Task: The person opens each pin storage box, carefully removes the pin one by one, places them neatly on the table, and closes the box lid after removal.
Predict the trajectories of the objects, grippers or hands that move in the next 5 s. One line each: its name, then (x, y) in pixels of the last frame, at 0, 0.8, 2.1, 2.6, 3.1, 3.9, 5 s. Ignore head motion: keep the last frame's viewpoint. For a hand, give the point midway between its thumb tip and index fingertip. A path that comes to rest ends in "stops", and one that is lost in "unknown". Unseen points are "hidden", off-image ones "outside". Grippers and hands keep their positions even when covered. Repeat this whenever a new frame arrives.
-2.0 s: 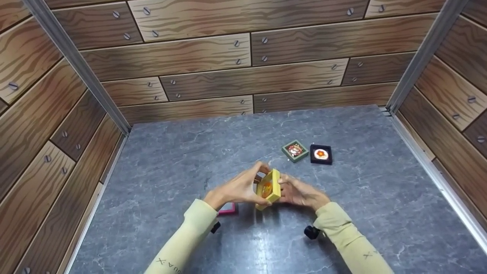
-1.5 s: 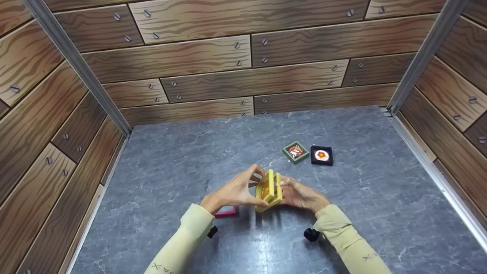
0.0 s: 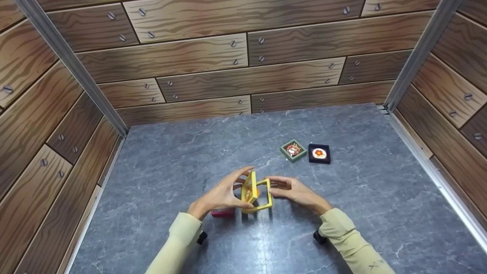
yellow pin storage box: (256, 193) (254, 196) (252, 199) (252, 200) (244, 199) (245, 200) (254, 200)
round orange pin: (250, 194) (252, 197) (250, 199) (250, 200) (248, 200) (250, 198) (274, 194)
left hand: (261, 188) (254, 192) stops
right hand: (275, 187) (273, 199) (272, 203) (258, 198) (252, 200) (254, 201) (276, 196)

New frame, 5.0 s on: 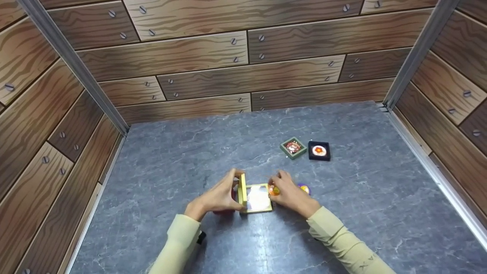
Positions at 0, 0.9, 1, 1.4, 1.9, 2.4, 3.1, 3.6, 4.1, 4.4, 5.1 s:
left hand: (253, 192) (253, 193) (253, 193) (254, 192) (254, 193) (256, 194) (260, 194) (266, 196) (267, 198) stops
right hand: (277, 193) (282, 196) (283, 196) (284, 196) (281, 189) (268, 184) (260, 182) (266, 185) (271, 189) stops

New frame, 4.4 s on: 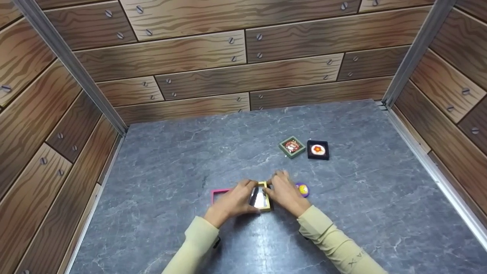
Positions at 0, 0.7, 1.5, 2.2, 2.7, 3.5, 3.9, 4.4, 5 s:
left hand: (265, 199) (266, 200) (266, 202) (268, 198) (277, 191) (289, 171) (295, 162) (300, 152) (303, 150)
right hand: (271, 189) (272, 190) (274, 193) (273, 191) (279, 181) (296, 172) (304, 169) (306, 165) (305, 163)

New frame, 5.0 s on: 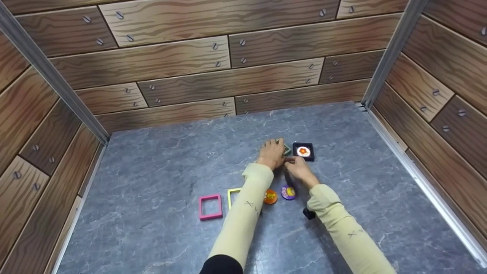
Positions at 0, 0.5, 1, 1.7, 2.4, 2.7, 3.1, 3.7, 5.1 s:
green pin storage box: (283, 150) (284, 150) (285, 152) (283, 158) (277, 162) (275, 163) (275, 165) (274, 171) (263, 187)
round red and white pin: hidden hidden hidden (282, 160) (276, 162) (275, 163) (274, 165) (274, 171) (261, 187)
left hand: (289, 152) (289, 152) (288, 153) (288, 159) (283, 163) (282, 164) (281, 167) (281, 173) (273, 187)
right hand: (291, 165) (290, 164) (290, 165) (291, 166) (290, 167) (290, 166) (289, 169) (287, 171) (277, 187)

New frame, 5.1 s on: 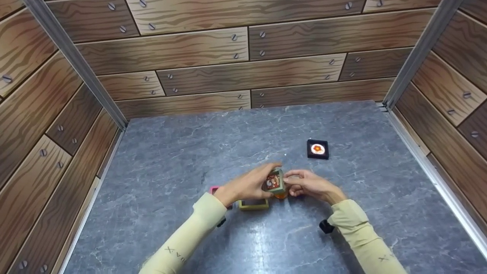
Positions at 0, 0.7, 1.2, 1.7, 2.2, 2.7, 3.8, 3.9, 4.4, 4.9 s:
green pin storage box: (274, 181) (271, 189) (273, 190) (274, 190) (272, 193) (265, 190) (254, 202) (252, 204) (239, 215) (224, 224)
round red and white pin: (272, 182) (269, 190) (271, 191) (271, 191) (269, 195) (262, 193) (257, 204) (255, 206) (240, 217) (227, 224)
left hand: (284, 182) (281, 190) (282, 192) (283, 191) (279, 194) (273, 193) (258, 199) (254, 201) (240, 212) (223, 221)
right hand: (288, 183) (284, 182) (283, 183) (285, 184) (283, 188) (279, 188) (270, 206) (268, 209) (258, 219) (244, 227)

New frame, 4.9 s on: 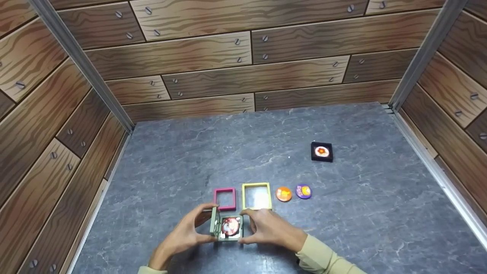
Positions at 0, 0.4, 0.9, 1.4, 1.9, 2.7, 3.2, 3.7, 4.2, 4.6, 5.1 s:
green pin storage box: (228, 226) (220, 226) (218, 226) (219, 225) (216, 225) (213, 225) (214, 225) (216, 226) stops
round red and white pin: (231, 226) (223, 226) (221, 225) (221, 225) (219, 225) (218, 226) (218, 226) (223, 230) (238, 231) (245, 228) (254, 226)
right hand: (247, 229) (240, 229) (238, 229) (236, 231) (226, 225) (227, 228) (227, 229) (230, 231) (244, 235) (252, 231) (261, 230)

